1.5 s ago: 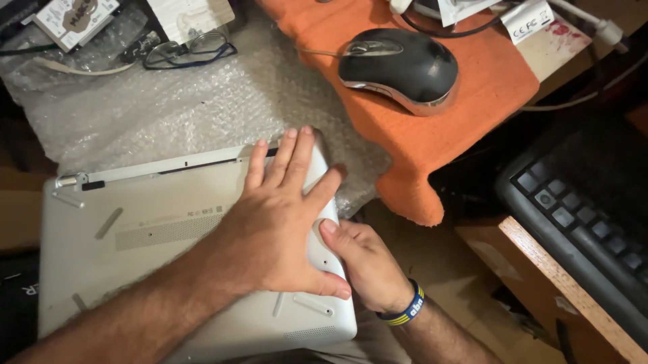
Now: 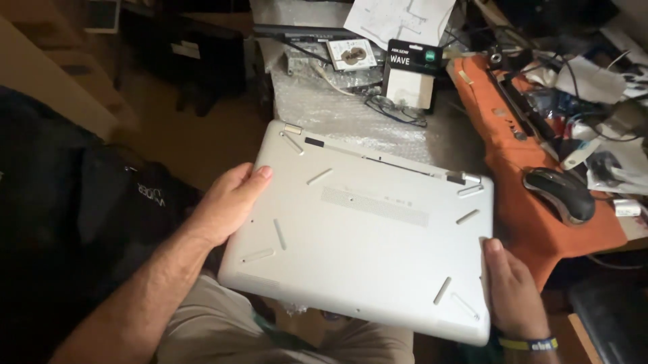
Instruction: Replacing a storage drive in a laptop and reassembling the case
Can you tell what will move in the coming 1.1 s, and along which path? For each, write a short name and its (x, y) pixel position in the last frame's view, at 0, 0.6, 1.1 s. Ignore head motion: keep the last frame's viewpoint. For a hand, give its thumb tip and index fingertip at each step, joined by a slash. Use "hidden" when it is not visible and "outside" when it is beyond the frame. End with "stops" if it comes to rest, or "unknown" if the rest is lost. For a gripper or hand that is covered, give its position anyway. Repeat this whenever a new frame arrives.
left hand: (266, 170)/(259, 192) (276, 204)/(272, 222) (270, 183)/(267, 197)
right hand: (491, 239)/(473, 266) (487, 194)/(482, 218) (466, 196)/(478, 213)

